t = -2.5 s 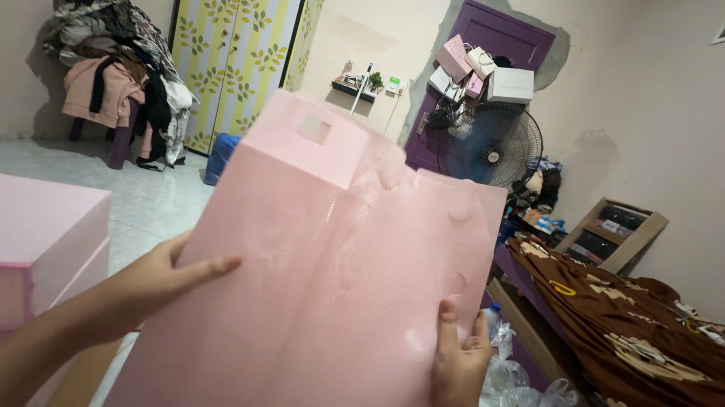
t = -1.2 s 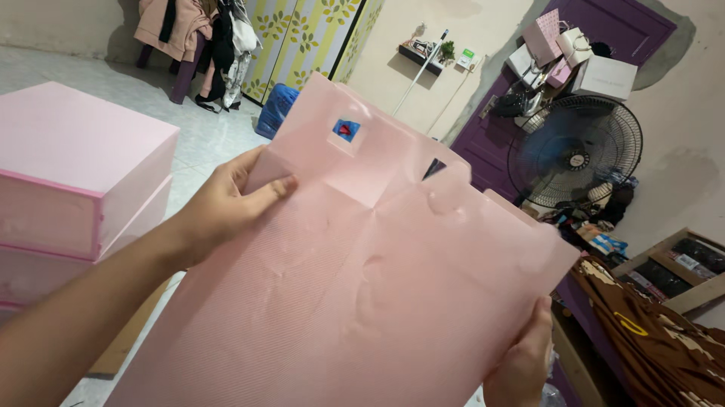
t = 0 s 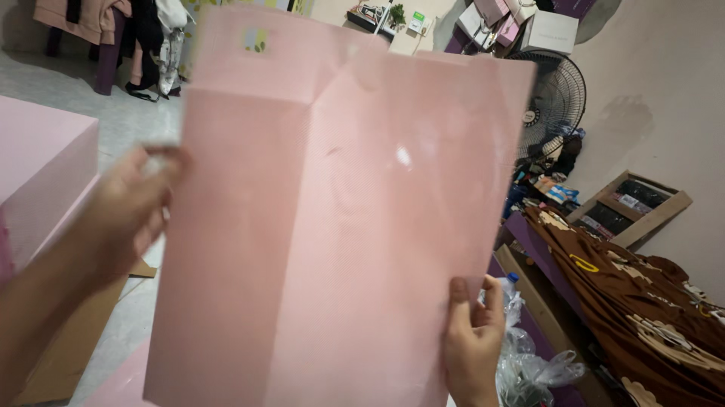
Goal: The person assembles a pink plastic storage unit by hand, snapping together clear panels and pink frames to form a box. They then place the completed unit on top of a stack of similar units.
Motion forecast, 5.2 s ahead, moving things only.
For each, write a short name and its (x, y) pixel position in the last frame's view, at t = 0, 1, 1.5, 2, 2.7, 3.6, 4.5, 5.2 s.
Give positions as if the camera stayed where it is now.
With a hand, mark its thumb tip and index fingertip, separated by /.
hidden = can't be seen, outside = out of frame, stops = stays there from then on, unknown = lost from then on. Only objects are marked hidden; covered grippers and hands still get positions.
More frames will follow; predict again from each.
pink plastic folding box body: (334, 220) (289, 272) (276, 352) (290, 376) (272, 383) (267, 396) (240, 402) (240, 397)
left hand: (181, 161)/(188, 161) (180, 281)/(169, 270) (188, 347)/(199, 340) (189, 326)/(210, 319) (252, 337)/(233, 295) (201, 346)/(210, 333) (166, 335)/(178, 335) (154, 323)/(163, 322)
right hand: (458, 283)/(458, 281) (384, 359)/(392, 342) (332, 391)/(337, 369) (346, 401)/(351, 382) (353, 396)/(372, 362) (353, 394)/(350, 367) (353, 395)/(338, 373) (342, 401)/(324, 377)

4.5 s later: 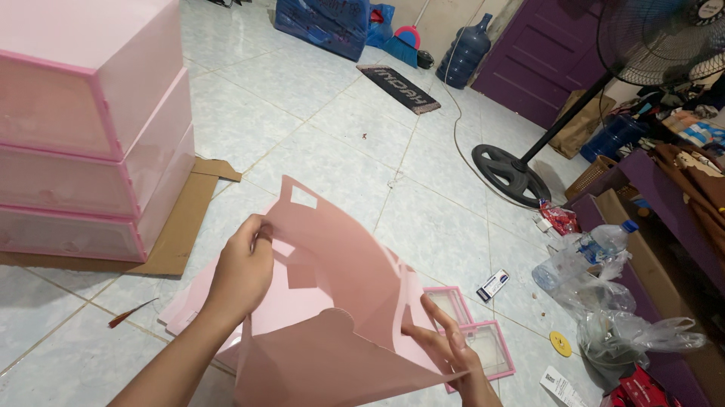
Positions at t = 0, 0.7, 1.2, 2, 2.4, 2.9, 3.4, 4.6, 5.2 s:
pink plastic folding box body: (334, 311) (332, 306) (339, 315) (347, 330) (346, 334) stops
left hand: (264, 233)/(274, 235) (252, 219)/(259, 220) (287, 239)/(296, 227) (319, 266)/(296, 270) (323, 290)/(313, 261) (301, 286)/(316, 261) (320, 289)/(314, 261) (315, 306)/(310, 296) (316, 308)/(300, 292)
right hand: (453, 328)/(428, 301) (437, 330)/(411, 301) (453, 312)/(423, 282) (470, 331)/(442, 298) (443, 338)/(447, 305) (417, 327)/(428, 299) (417, 326)/(413, 298) (416, 335)/(409, 314) (415, 342)/(407, 323)

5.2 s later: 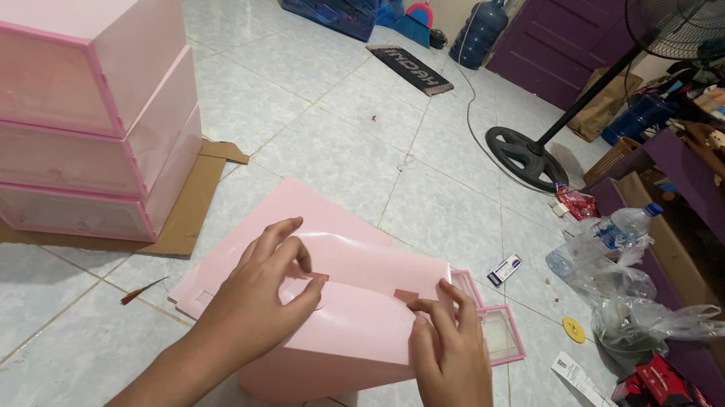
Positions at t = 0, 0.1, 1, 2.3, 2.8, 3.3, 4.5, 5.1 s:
pink plastic folding box body: (351, 314) (351, 314) (353, 314) (354, 317) (354, 312) (356, 309) (352, 306) (362, 289)
left hand: (321, 285)/(305, 270) (318, 287)/(311, 258) (326, 281)/(319, 251) (318, 316)/(295, 238) (319, 310)/(282, 275) (309, 287)/(304, 265) (308, 288)/(288, 231) (305, 298)/(297, 241)
right hand: (422, 322)/(414, 303) (419, 318)/(418, 302) (416, 302)/(423, 305) (425, 311)/(434, 307) (428, 308)/(438, 304) (427, 309)/(438, 306) (418, 325)/(435, 282) (427, 314)/(442, 253)

